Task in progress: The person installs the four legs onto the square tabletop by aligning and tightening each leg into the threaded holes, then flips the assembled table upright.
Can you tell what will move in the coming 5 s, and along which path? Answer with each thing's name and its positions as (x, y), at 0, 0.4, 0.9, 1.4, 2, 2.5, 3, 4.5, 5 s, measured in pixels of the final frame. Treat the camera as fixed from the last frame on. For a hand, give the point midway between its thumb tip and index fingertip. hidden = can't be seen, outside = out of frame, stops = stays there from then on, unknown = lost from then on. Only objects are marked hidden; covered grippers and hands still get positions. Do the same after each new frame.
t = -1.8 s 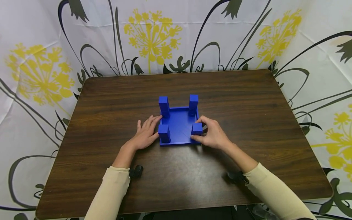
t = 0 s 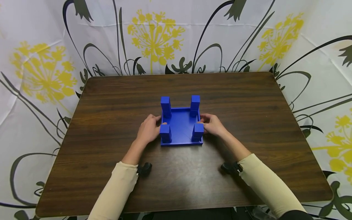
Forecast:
blue square tabletop with three attached legs: (181, 126) (181, 126) (180, 125) (180, 123) (181, 124) (180, 123) (179, 122) (180, 108) (181, 109)
blue rectangular table leg: (197, 132) (198, 132) (197, 134) (196, 134) (198, 131) (198, 126) (198, 116) hidden hidden
left hand: (157, 120) (157, 119) (156, 118) (156, 114) (156, 115) (154, 115) (152, 113) (153, 110) (154, 111)
right hand: (192, 120) (190, 119) (190, 118) (191, 115) (192, 114) (192, 117) (191, 121) (195, 104) (193, 106)

